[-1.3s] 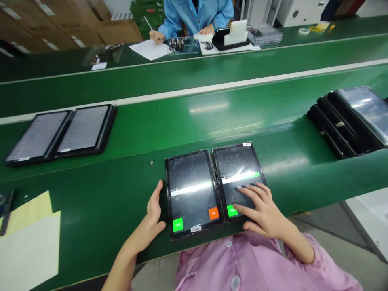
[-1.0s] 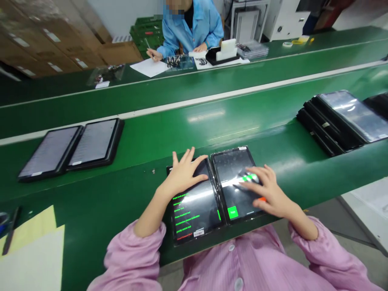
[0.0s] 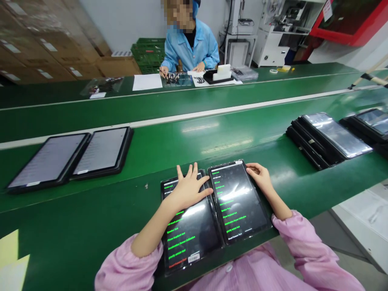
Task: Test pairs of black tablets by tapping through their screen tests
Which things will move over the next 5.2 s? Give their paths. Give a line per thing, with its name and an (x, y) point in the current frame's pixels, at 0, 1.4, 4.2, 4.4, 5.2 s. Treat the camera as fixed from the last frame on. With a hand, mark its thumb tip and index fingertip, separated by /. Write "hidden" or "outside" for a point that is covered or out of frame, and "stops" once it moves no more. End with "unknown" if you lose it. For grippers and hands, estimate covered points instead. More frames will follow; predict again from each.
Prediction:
black tablet: (238, 201) (233, 203) (337, 114) stops
black tablet: (50, 161) (50, 161) (50, 161) (50, 161) (147, 140)
black tablet: (103, 151) (103, 151) (103, 151) (103, 151) (188, 134)
left hand: (214, 188)/(209, 178) (131, 223)/(146, 194) (233, 181)/(237, 170) (223, 174)/(226, 164) (142, 163)/(153, 153)
right hand: (245, 169)/(245, 167) (242, 181)/(238, 183) (385, 145)/(379, 150) outside (204, 148)/(198, 146)

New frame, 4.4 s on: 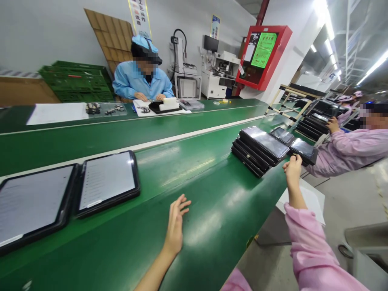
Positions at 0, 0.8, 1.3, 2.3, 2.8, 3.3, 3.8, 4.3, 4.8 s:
black tablet: (32, 204) (50, 200) (53, 195) outside outside stops
black tablet: (108, 180) (124, 175) (131, 175) (166, 236) (164, 242) stops
left hand: (174, 212)/(180, 197) (30, 242)/(60, 216) (55, 222)/(65, 218) outside outside outside outside outside outside
right hand: (287, 155)/(288, 153) (152, 185)/(145, 185) (158, 190)/(164, 190) (203, 259)/(198, 263) (196, 241)/(192, 237) (187, 253)/(181, 235) (194, 239)/(191, 215) (195, 236)/(191, 213) (197, 234)/(190, 216)

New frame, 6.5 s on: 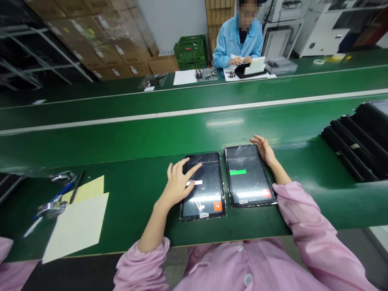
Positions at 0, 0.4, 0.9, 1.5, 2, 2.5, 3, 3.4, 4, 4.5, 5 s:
left hand: (193, 177)/(199, 164) (201, 170)/(203, 150) (213, 163)/(213, 152) (212, 181)/(212, 170) (208, 182)/(212, 173) (199, 171)/(205, 168) (221, 156)/(219, 163) (219, 153)/(214, 162) (216, 158)/(219, 161) (214, 153)/(215, 155) (206, 161)/(213, 147)
right hand: (265, 138)/(252, 136) (259, 140)/(248, 138) (259, 143)/(247, 142) (254, 158)/(245, 164) (265, 152)/(253, 160) (261, 154)/(250, 159) (268, 149)/(253, 155) (259, 147)/(254, 153) (257, 147)/(254, 155) (252, 150)/(254, 152) (251, 157)/(252, 147)

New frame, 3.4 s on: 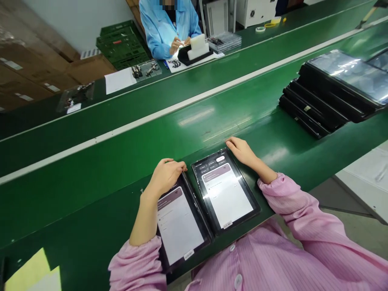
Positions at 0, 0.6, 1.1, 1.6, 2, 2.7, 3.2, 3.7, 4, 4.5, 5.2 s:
left hand: (183, 165)/(185, 174) (183, 169)/(191, 170) (178, 166)/(184, 165) (172, 178)/(177, 158) (179, 185)/(182, 159) (183, 202)/(186, 167) (190, 194)/(191, 176) (186, 188)/(193, 184) (186, 189)/(194, 184) (189, 188)/(192, 180) (189, 188)/(191, 180)
right hand: (226, 141)/(224, 147) (224, 141)/(224, 149) (220, 146)/(223, 147) (222, 152)/(221, 141) (225, 164)/(221, 140) (228, 178)/(219, 142) (231, 163)/(229, 152) (233, 164)/(237, 165) (233, 164)/(237, 164) (233, 164)/(235, 163) (234, 163)/(233, 158)

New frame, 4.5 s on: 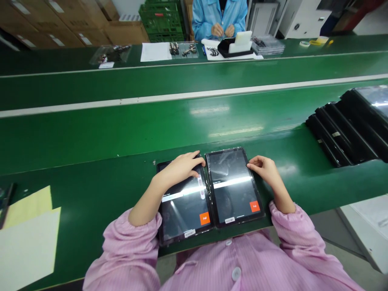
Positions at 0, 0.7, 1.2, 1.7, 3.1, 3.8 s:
left hand: (198, 174)/(202, 167) (198, 174)/(202, 168) (196, 170)/(200, 152) (160, 166)/(163, 163) (162, 170)/(161, 157) (170, 203)/(159, 170)
right hand: (246, 165)/(248, 164) (247, 164)/(248, 159) (247, 164)/(248, 157) (244, 148)/(242, 144) (251, 147)/(241, 145) (231, 236)/(223, 217)

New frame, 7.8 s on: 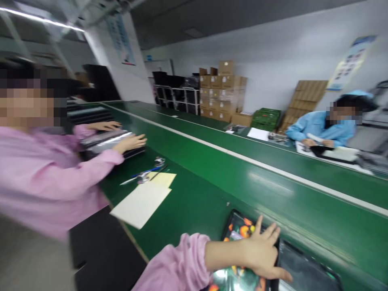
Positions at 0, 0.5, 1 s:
black tablet: (308, 273) outside outside
left hand: (295, 281)/(278, 255) (293, 281)/(276, 257) (232, 208)/(234, 197)

